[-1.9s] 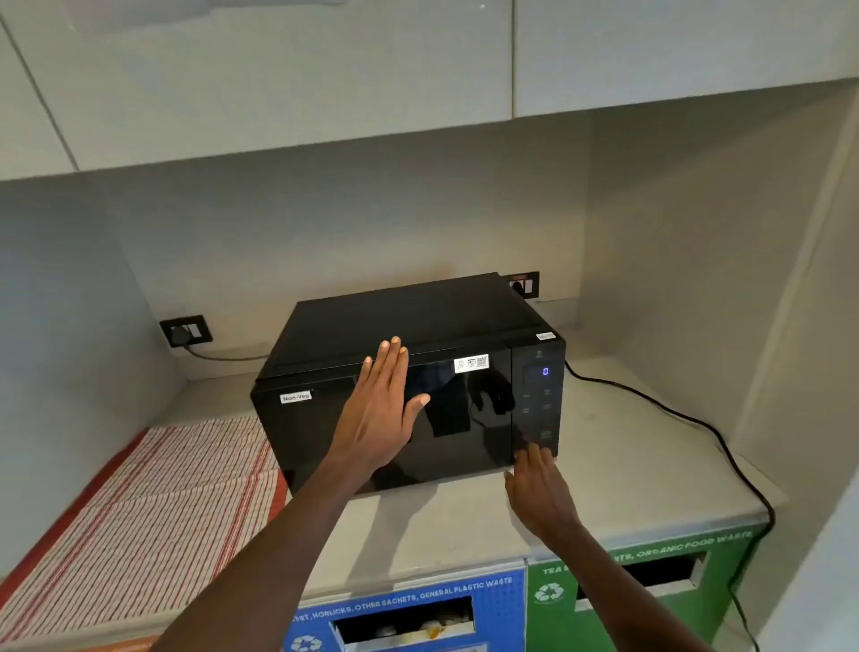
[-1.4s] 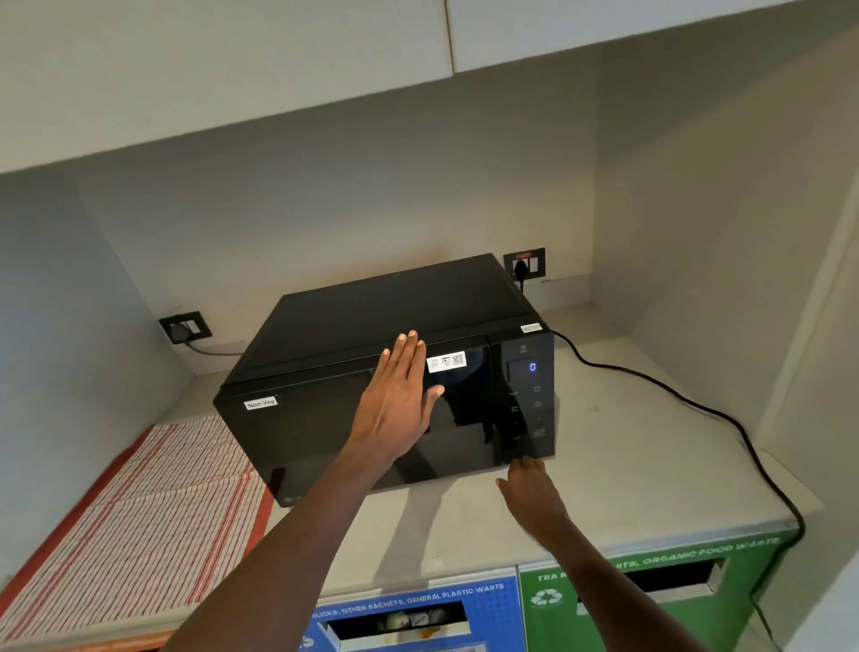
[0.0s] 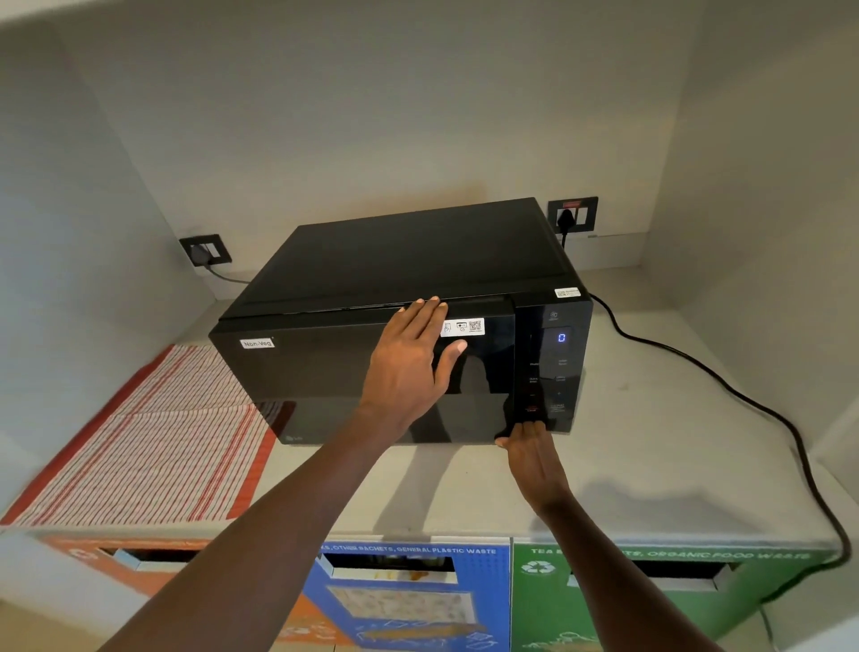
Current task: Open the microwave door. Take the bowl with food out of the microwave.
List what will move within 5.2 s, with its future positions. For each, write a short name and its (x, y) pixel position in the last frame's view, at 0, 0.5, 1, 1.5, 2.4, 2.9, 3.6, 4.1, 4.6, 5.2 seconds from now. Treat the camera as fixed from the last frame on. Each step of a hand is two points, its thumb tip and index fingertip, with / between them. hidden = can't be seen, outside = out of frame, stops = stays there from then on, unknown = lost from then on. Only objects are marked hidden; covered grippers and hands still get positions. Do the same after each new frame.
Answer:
black microwave door: (376, 380) (377, 393) (369, 420) (336, 460) (264, 518) (226, 517) (168, 524) stops
left hand: (458, 340)/(439, 306) (444, 354)/(438, 321) (413, 406)/(416, 366) (329, 484)/(346, 436) (165, 547)/(184, 506) (109, 571)/(138, 527) (242, 504)/(217, 444) (323, 443)/(310, 439) (338, 385)/(343, 395) (346, 351)/(359, 358)
right hand: (513, 454)/(507, 443) (513, 466)/(498, 458) (501, 539)/(490, 521) (427, 648)/(435, 615) outside outside (350, 538)/(352, 525) (437, 427)/(445, 435) (421, 374)/(433, 383) (398, 336)/(412, 350)

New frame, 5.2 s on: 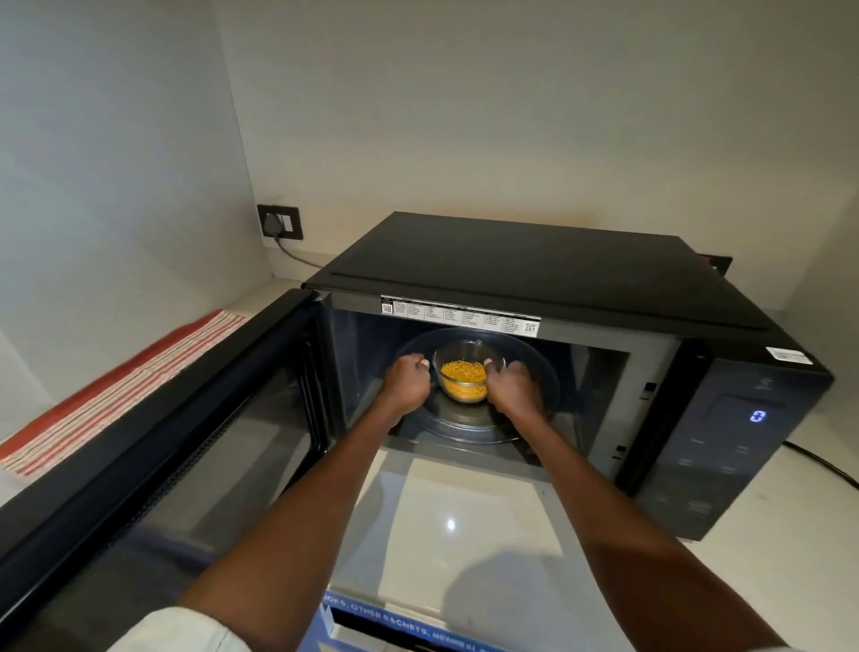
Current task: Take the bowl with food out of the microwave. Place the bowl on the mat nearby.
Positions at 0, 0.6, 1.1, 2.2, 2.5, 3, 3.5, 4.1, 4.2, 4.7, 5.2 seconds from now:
glass bowl of yellow food: (466, 375) (464, 380) (460, 411) (335, 284) (221, 274) (115, 301) (141, 337) (173, 390) (178, 396) (188, 403) (186, 406)
left hand: (422, 362)/(434, 374) (434, 366)/(439, 383) (417, 402)/(421, 421) (264, 262)/(255, 265) (153, 250)/(152, 257) (68, 279)/(56, 289) (103, 322)/(98, 334) (142, 379)/(130, 393) (143, 385)/(133, 397) (153, 393)/(154, 397) (121, 345)/(121, 367)
right hand: (488, 359)/(496, 380) (492, 369)/(491, 386) (499, 402)/(499, 426) (400, 255)/(397, 291) (276, 251)/(268, 276) (149, 289)/(147, 304) (176, 336)/(149, 339) (185, 395)/(192, 398) (190, 402)/(206, 403) (202, 404)/(214, 406) (213, 358)/(203, 376)

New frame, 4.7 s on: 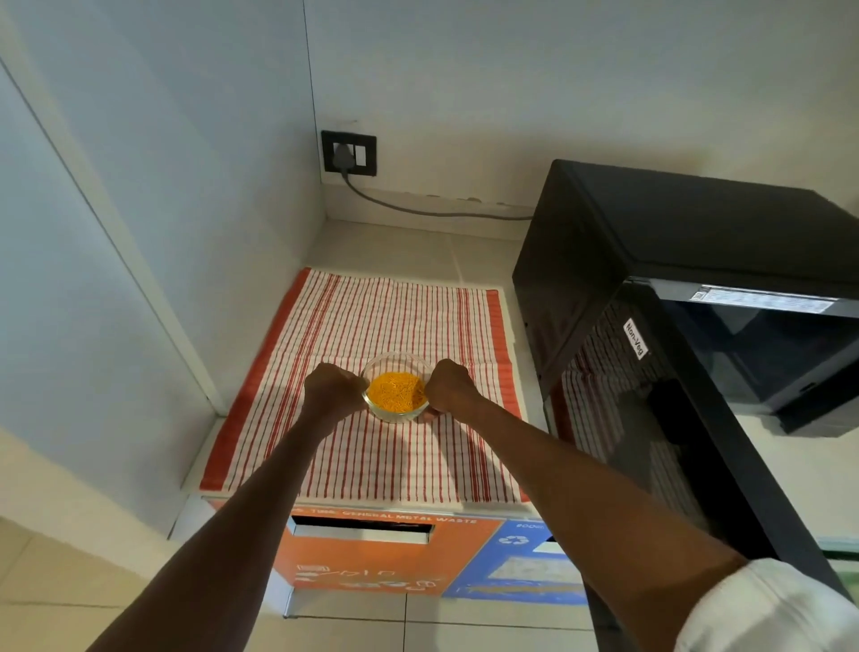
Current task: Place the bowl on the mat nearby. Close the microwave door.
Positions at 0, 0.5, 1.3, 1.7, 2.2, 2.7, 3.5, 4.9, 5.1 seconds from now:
black microwave door: (671, 457) (671, 457) (671, 457) (671, 457) (672, 527) (763, 505) (771, 432) (727, 377) (725, 377)
left hand: (365, 386)/(357, 389) (348, 345)/(350, 368) (568, 369)/(542, 341) (681, 463)/(662, 403) (728, 493)/(709, 429) (830, 457)/(787, 363) (847, 376)/(814, 326) (785, 324)/(785, 279) (788, 324)/(788, 279)
right hand: (425, 391)/(430, 390) (445, 345)/(453, 368) (596, 289)/(616, 308) (677, 355)/(722, 378) (762, 431)/(760, 437) outside/(852, 438) outside outside outside

